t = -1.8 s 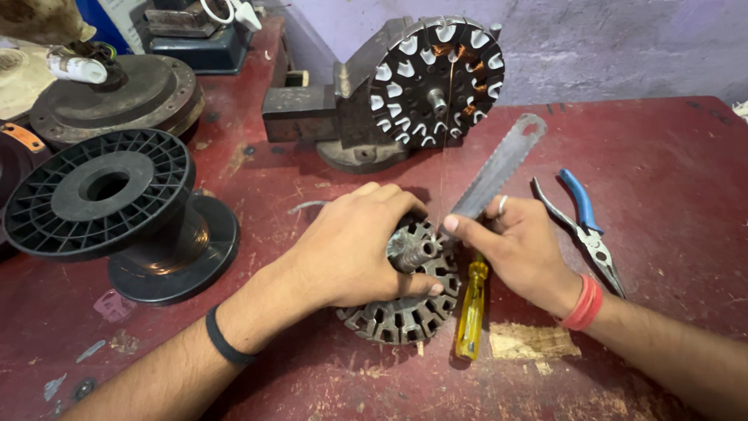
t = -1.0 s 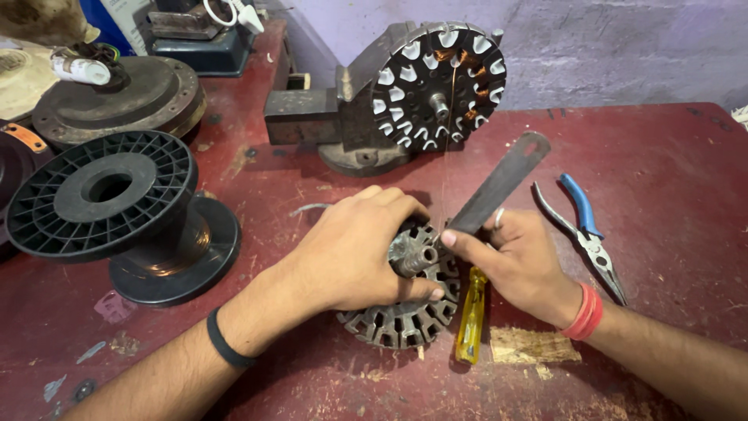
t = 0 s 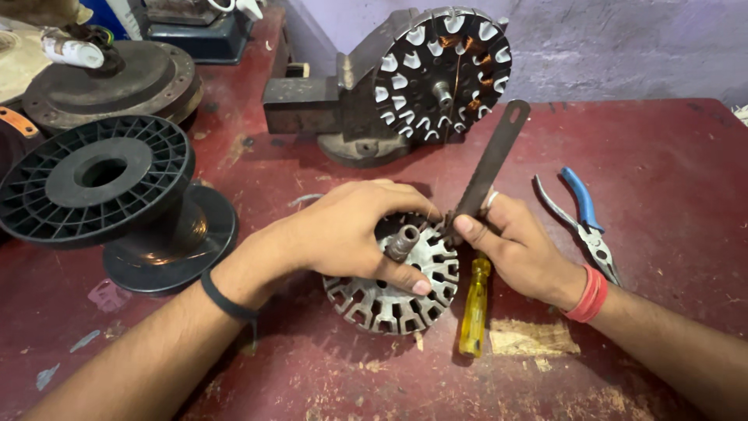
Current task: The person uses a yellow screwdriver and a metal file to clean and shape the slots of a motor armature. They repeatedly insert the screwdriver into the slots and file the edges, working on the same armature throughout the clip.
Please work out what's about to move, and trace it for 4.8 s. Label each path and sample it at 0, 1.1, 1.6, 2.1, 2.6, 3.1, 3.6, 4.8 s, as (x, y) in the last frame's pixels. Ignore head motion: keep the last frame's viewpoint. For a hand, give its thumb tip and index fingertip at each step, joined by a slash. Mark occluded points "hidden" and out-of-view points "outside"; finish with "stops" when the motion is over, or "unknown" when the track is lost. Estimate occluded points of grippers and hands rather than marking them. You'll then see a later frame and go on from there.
steel hacksaw blade: (491, 164) (478, 178) (478, 179) (475, 181) (544, 137) (567, 187) (543, 188) (543, 188)
short dark flat file: (451, 228) (451, 228) (451, 228) (451, 228) (451, 228) (451, 228) (495, 220) (495, 230)
left hand: (425, 294)/(433, 220) (428, 272)/(406, 254) (428, 273)/(406, 253) (431, 273)/(407, 251) (428, 280)/(435, 235) (426, 285)/(442, 210) (433, 282)/(435, 214) (435, 280)/(428, 211)
right hand: (459, 222)/(453, 225) (464, 232)/(456, 230) (464, 231)/(454, 226) (460, 234)/(453, 231) (502, 181)/(498, 194) (552, 218)/(584, 226) (509, 236)/(499, 189) (506, 240)/(499, 222)

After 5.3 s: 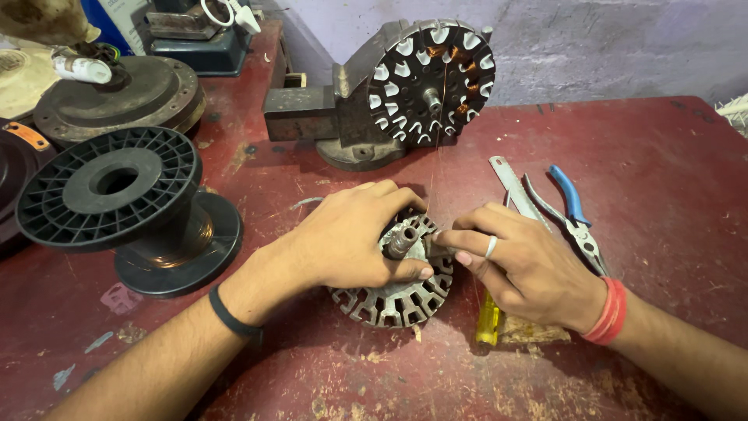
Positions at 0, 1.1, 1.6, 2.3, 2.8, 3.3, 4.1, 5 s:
short dark flat file: (442, 244) (474, 247) (468, 249) (468, 254) (474, 240) (474, 225) (473, 232) (468, 245)
left hand: (428, 276)/(418, 211) (430, 269)/(415, 199) (431, 272)/(417, 204) (436, 293)/(419, 204) (435, 295)/(417, 208) (439, 281)/(418, 199) (438, 283)/(416, 204) (435, 287)/(416, 206)
right hand: (462, 256)/(443, 237) (443, 243)/(440, 229) (435, 250)/(435, 238) (437, 248)/(442, 244) (439, 238)/(449, 238) (441, 238)/(444, 230) (431, 238)/(435, 238) (439, 241)/(440, 234)

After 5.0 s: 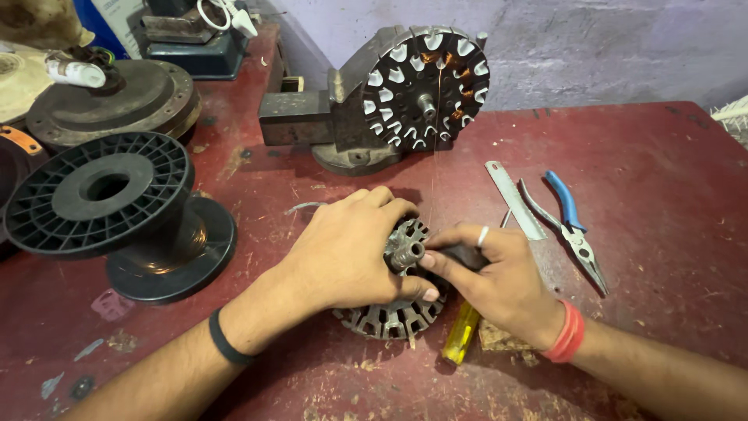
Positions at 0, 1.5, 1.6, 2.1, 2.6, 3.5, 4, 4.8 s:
short dark flat file: (460, 255) (462, 251) (464, 242) (466, 236) (461, 244) (454, 270) (465, 257) (493, 208)
right hand: (432, 251)/(433, 244) (430, 244)/(437, 243) (426, 249)/(433, 250) (434, 243)/(442, 245) (426, 255)/(434, 257) (427, 257)/(437, 259) (431, 247)/(438, 250) (457, 205)/(462, 209)

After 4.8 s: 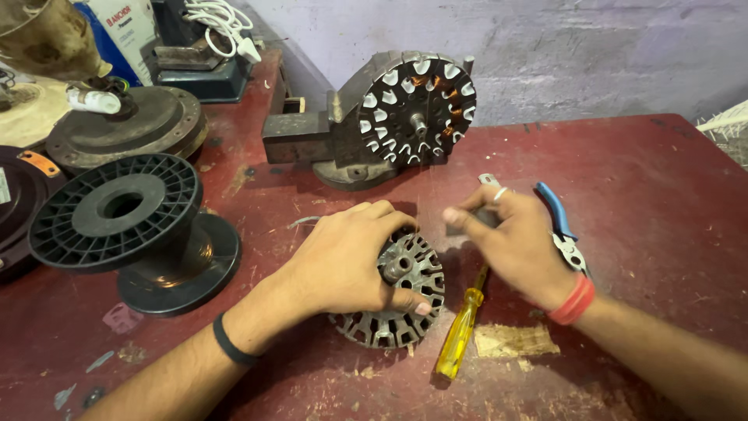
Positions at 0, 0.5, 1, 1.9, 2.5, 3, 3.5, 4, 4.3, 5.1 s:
steel hacksaw blade: (491, 184) (491, 184) (494, 191) (485, 203) (474, 230) (467, 191) (438, 214) (449, 194) (444, 190) (457, 189)
short dark flat file: (482, 219) (513, 265) (506, 288) stops
right hand: (450, 217)/(456, 220) (504, 236)/(494, 234) (496, 214)/(508, 207) (498, 215)/(502, 204) (485, 233)/(483, 219) (495, 177)/(492, 174) (429, 256)/(424, 245) (445, 236)/(447, 226) (444, 233)/(438, 231) (442, 243)/(440, 247)

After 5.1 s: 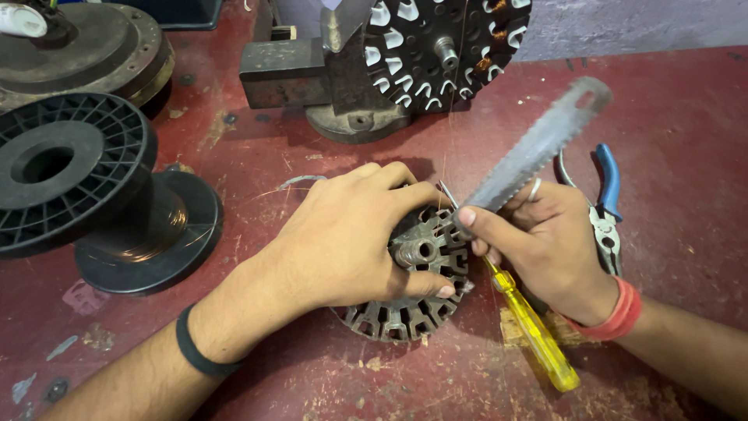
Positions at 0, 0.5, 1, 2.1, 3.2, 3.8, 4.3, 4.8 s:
bare slotted motor armature: (402, 276) (402, 276) (402, 276) (390, 265) stops
steel hacksaw blade: (532, 154) (518, 147) (520, 150) (551, 212) (581, 267) (579, 274) (575, 273) (584, 281)
left hand: (446, 295)/(438, 207) (446, 294)/(438, 200) (450, 298)/(441, 200) (427, 303)/(447, 213) (435, 304)/(444, 235) (432, 307)/(443, 238) (433, 306)/(442, 239) (437, 308)/(449, 241)
right hand: (470, 215)/(467, 219) (464, 208)/(463, 216) (467, 208)/(467, 219) (508, 215)/(490, 205) (497, 275)/(484, 252) (491, 276)/(485, 256) (491, 278)/(486, 258) (487, 280)/(479, 259)

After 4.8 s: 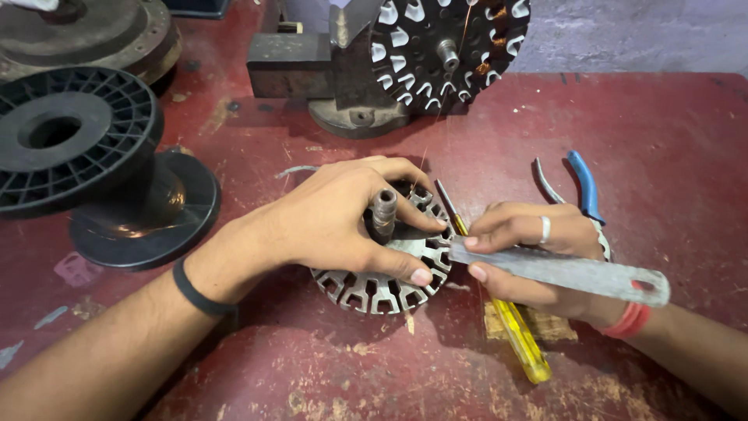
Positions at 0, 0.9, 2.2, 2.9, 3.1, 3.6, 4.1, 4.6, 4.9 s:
steel hacksaw blade: (559, 270) (548, 275) (553, 271) (557, 268) (552, 263) (554, 264) (539, 263) (551, 271) (551, 271)
left hand: (421, 288)/(436, 229) (415, 284)/(430, 224) (419, 288)/(433, 227) (417, 286)/(435, 228) (417, 285)/(433, 229) (416, 286)/(430, 227) (414, 287)/(432, 217) (417, 287)/(435, 209) (417, 286)/(436, 203)

